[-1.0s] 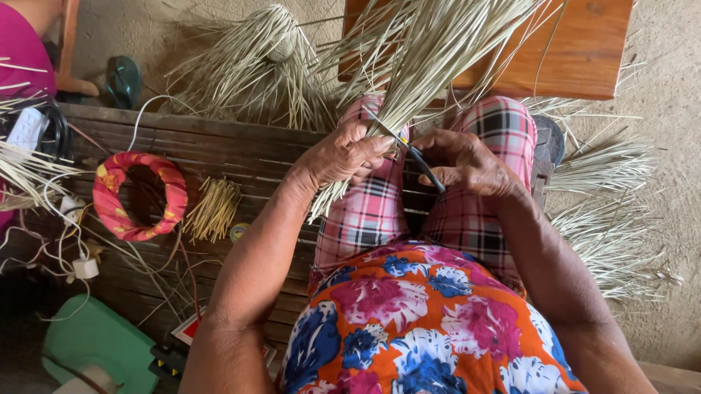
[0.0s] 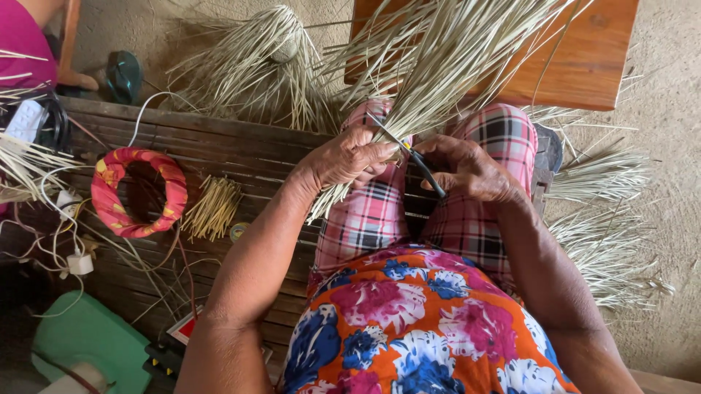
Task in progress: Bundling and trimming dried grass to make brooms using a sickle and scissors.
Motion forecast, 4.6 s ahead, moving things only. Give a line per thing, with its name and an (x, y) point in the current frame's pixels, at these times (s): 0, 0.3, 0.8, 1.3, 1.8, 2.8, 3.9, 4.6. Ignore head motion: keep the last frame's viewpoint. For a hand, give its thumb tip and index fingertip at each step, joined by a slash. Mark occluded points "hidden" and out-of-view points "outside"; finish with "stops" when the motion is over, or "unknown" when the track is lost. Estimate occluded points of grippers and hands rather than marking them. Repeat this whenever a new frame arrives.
bundle of long dried grass: (423, 90) (426, 89) (430, 88) (434, 91) stops
right hand: (419, 184)/(414, 155) (417, 189)/(412, 157) (416, 191)/(411, 158) (419, 193)/(415, 161) (418, 194)/(415, 164) (415, 193)/(411, 164) stops

